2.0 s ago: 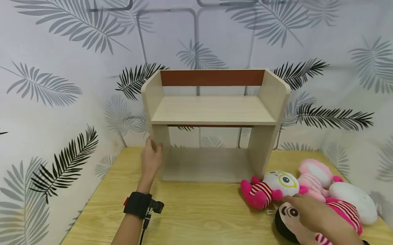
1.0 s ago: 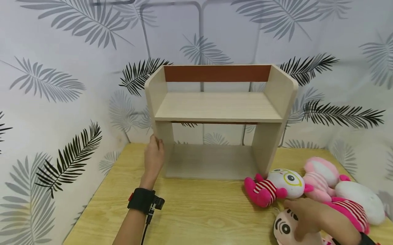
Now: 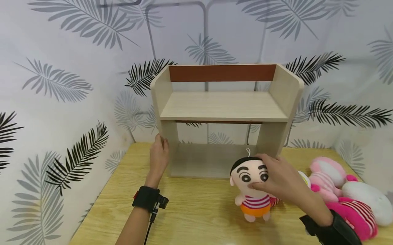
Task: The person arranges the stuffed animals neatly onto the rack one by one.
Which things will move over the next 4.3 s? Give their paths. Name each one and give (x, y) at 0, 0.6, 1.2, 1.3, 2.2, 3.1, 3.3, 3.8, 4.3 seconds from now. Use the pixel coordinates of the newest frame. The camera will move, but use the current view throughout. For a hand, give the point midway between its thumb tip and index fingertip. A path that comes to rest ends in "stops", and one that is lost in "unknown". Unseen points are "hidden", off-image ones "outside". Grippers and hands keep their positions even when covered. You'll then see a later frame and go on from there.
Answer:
cartoon boy plush with orange shorts: (253, 189) (224, 165) (208, 151) (204, 149) (196, 145) (188, 143) (188, 142) (187, 139) (187, 138)
right hand: (248, 168) (224, 149) (207, 136) (205, 135) (197, 131) (188, 129) (188, 128) (187, 126) (190, 126)

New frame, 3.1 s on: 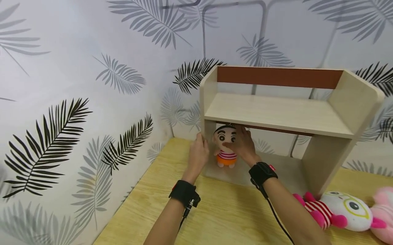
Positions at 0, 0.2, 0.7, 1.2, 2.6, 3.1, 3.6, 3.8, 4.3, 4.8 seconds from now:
right hand: (227, 132) (227, 131) (226, 128) (230, 129) (275, 158) (292, 163) (319, 175) (328, 180) (342, 198) (341, 204)

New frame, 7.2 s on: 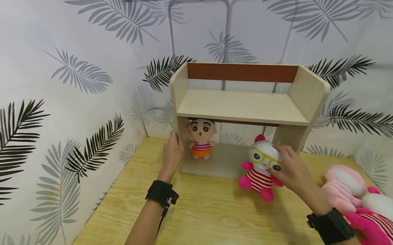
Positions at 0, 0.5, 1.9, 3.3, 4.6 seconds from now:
small pink panda plush with yellow glasses: (263, 169) (262, 157) (258, 147) (262, 144) (264, 144)
right hand: (266, 156) (264, 144) (258, 134) (261, 142) (300, 169)

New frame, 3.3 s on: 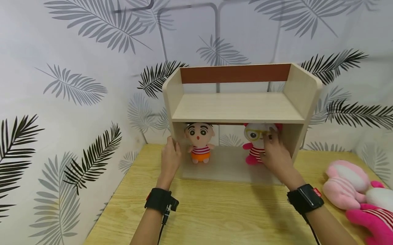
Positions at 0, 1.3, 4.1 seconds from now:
right hand: (258, 142) (299, 167) unknown

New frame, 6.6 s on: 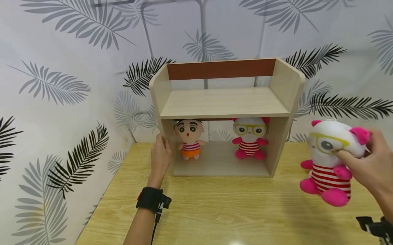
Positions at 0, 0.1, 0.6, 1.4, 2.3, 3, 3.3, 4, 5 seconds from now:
large pink panda plush with yellow glasses: (332, 163) (329, 161) (317, 155) (296, 144) (272, 135) (255, 126) (249, 123) (238, 114) (219, 99)
right hand: (333, 139) (331, 138) (321, 132) (304, 124) (281, 116) (267, 107) (262, 105) (249, 95) (231, 82)

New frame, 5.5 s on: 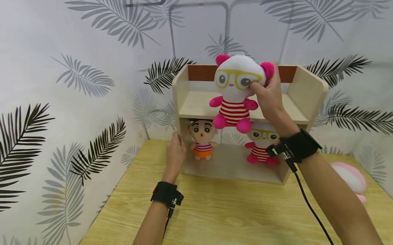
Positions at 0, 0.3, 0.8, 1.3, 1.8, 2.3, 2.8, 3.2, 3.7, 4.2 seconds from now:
large pink panda plush with yellow glasses: (236, 94) (234, 89) (227, 84) (218, 80) (214, 78) (211, 75) (209, 74) stops
right hand: (251, 79) (250, 75) (240, 69) (231, 67) (227, 66) (222, 65) (221, 65) (218, 66) (219, 67) (216, 72)

